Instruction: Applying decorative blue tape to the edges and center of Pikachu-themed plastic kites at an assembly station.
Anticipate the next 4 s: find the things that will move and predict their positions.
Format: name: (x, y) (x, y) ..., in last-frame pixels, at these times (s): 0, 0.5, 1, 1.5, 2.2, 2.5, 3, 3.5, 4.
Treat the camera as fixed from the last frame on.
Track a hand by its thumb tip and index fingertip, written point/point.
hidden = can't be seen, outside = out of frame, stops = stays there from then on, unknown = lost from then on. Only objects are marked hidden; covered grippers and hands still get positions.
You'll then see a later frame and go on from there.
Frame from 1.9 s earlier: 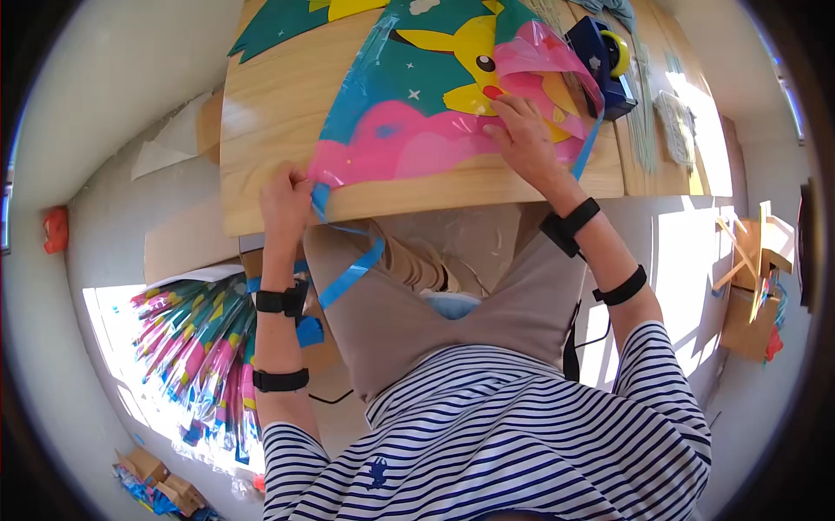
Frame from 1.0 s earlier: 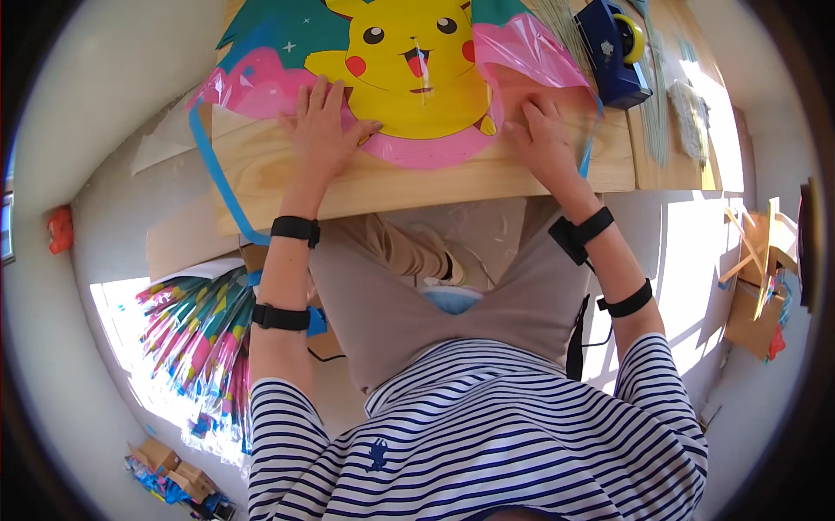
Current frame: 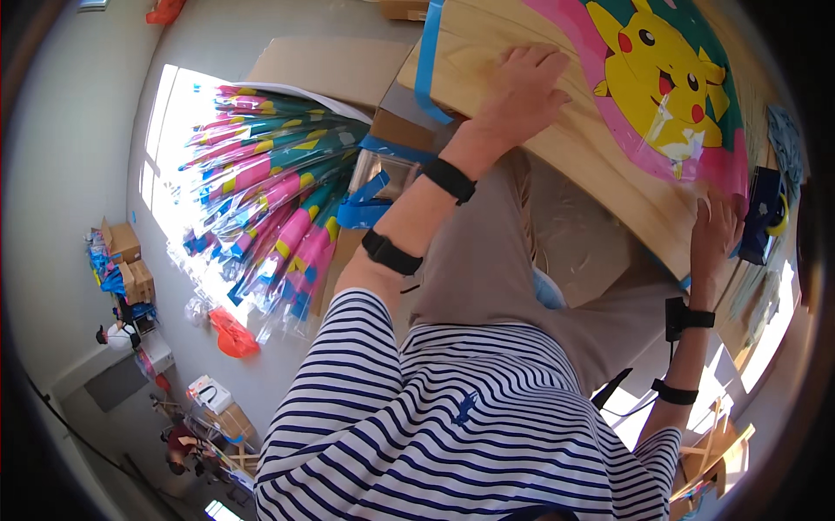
blue ribbon strip: hidden hidden hidden hidden (364, 222) (371, 219) (354, 219) (326, 230) (483, 144)
bundle of blue ribbons: (363, 206) (377, 208) (366, 213) (379, 215) (347, 210) (339, 210) (351, 209) (363, 206) (372, 216)
left hand: (569, 97)/(568, 62) (364, 197)/(360, 190) (360, 228)/(357, 222) (376, 209)/(379, 203) (368, 214)/(369, 205) (340, 204)/(345, 189) (360, 213)/(351, 194) (366, 209)/(360, 191) (363, 208)/(348, 194)
right hand: (704, 202)/(712, 191) (644, 209)/(646, 208) (568, 198)/(571, 199) (431, 212)/(439, 209) (362, 218)/(372, 226) (383, 227)/(388, 226) (363, 223)/(366, 223) (342, 234)/(350, 237) (720, 77)/(694, 72)

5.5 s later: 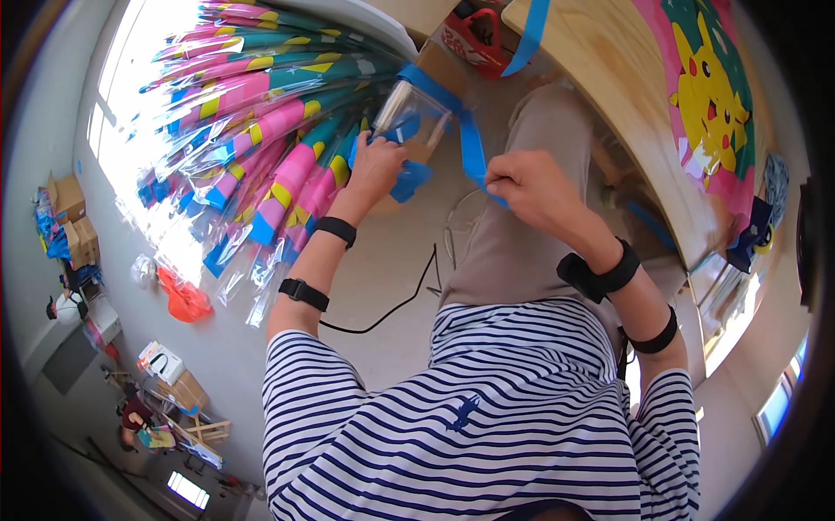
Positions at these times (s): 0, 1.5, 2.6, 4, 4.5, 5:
blue ribbon strip: (474, 154) (409, 192) (661, 216) (622, 261) (669, 257) (689, 235)
blue ribbon strip: hidden (382, 167) (649, 102) hidden (765, 144) (765, 144)
bundle of blue ribbons: (407, 175) (378, 155) (387, 149) (412, 151) stops
left hand: (396, 165)/(402, 161) (373, 164)/(375, 145) (359, 158)/(352, 138) unknown
right hand: (495, 184)/(494, 180) (398, 179)/(405, 183) (803, 250)/(797, 212) (650, 269)/(642, 265) (684, 260)/(682, 252) (720, 267)/(719, 260)

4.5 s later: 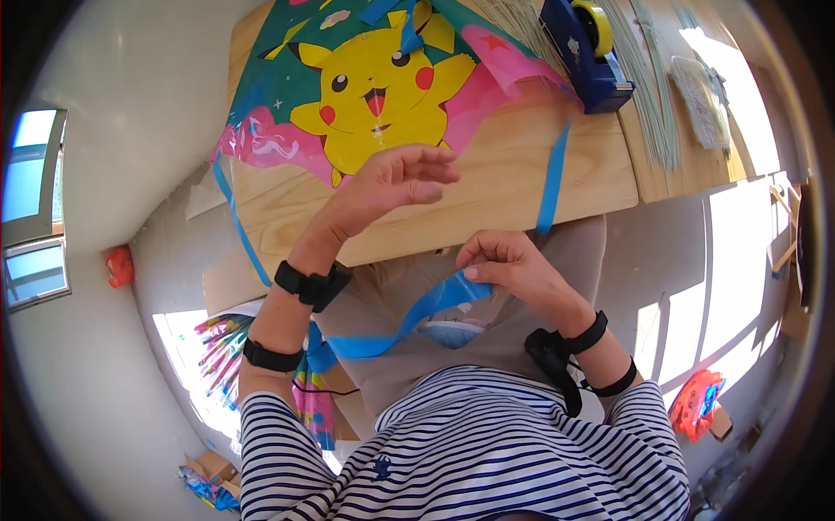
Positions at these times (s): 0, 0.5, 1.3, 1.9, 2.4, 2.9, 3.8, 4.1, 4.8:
blue ribbon strip: (411, 319) (416, 274) (379, 313) (379, 289) (468, 275) (390, 267) (374, 212) (380, 201) (383, 197)
left hand: (436, 185)/(446, 153) (369, 306)/(370, 294) (287, 281)/(280, 282) (349, 276)/(339, 267) (403, 311)/(397, 293) (372, 253)/(369, 252) (389, 263)/(383, 241) (393, 242)/(383, 214) (397, 235)/(388, 208)
right hand: (467, 273)/(460, 267) (509, 220)/(506, 210) (494, 283)/(494, 256) (375, 276)/(380, 278) (504, 222)/(484, 232) (400, 290)/(406, 295) (385, 262)/(377, 258) (392, 252)/(379, 257) (392, 259)/(384, 260)

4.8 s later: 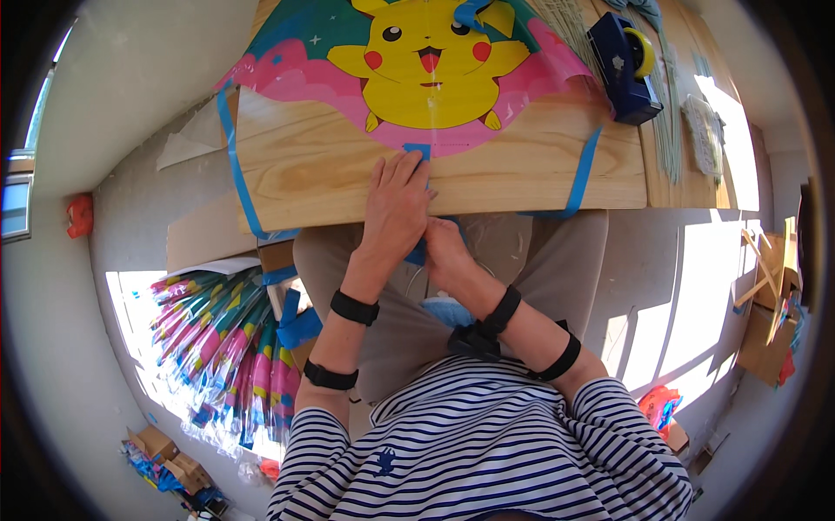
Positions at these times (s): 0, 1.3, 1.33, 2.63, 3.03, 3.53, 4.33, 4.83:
Pikachu plastic kite sheet: (428, 57) (446, 78) stops
blue ribbon strip: (417, 154) (453, 223) stops
left hand: (428, 194)/(425, 164) (449, 230)/(444, 192) (450, 229)/(445, 192) (450, 231)/(449, 191) (447, 233)/(449, 194) (447, 233)/(450, 193) (446, 236)/(446, 193) (445, 232)/(443, 192)
right hand: (411, 221)/(400, 222) (462, 200)/(463, 156) (461, 201)/(463, 156) unknown

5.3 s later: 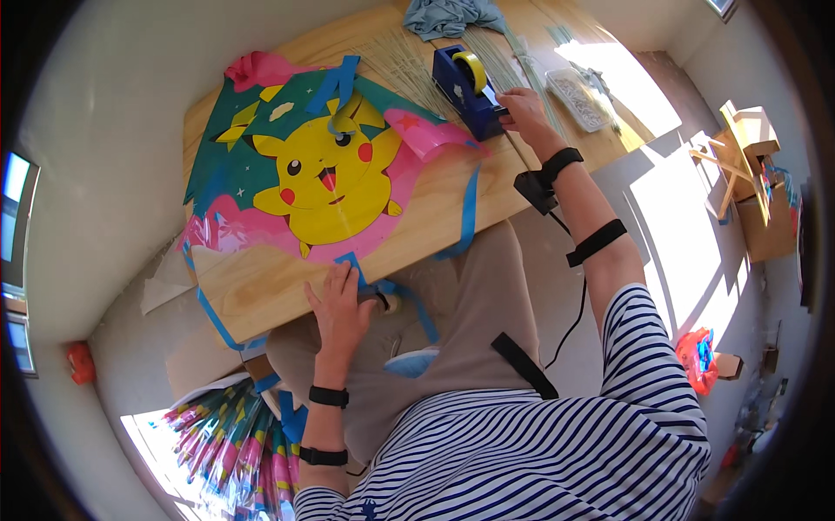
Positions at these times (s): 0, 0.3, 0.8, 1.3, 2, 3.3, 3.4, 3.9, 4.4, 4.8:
piece of clear tape: hidden (496, 112) (513, 147) (500, 138) (348, 245) (342, 256) stops
right hand: (494, 95)/(498, 96) (505, 104)/(505, 109) (532, 144)/(519, 150) (506, 129)/(503, 133) (356, 230)/(355, 224) (339, 245)/(343, 243) (341, 243)/(343, 241) (346, 240)/(340, 232) (335, 234)/(333, 221) (339, 240)/(342, 230)

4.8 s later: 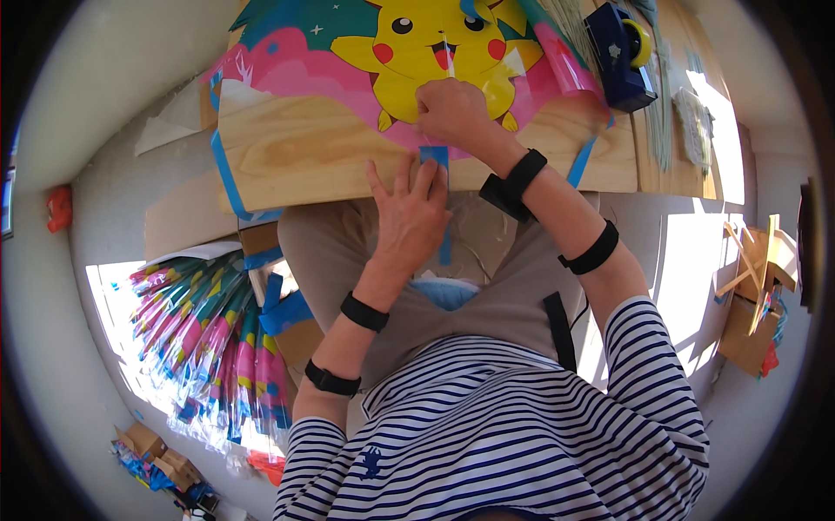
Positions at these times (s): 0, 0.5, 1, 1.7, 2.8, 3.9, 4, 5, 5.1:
piece of clear tape: hidden hidden (646, 94) (644, 111) (439, 151) stops
right hand: (425, 124)/(433, 115) (644, 77)/(651, 83) (647, 89)/(640, 91) (641, 108)/(633, 109) (444, 135)/(447, 133) (443, 138)/(445, 134) (443, 138)/(445, 133) (440, 127)/(446, 124) (453, 118)/(460, 112)

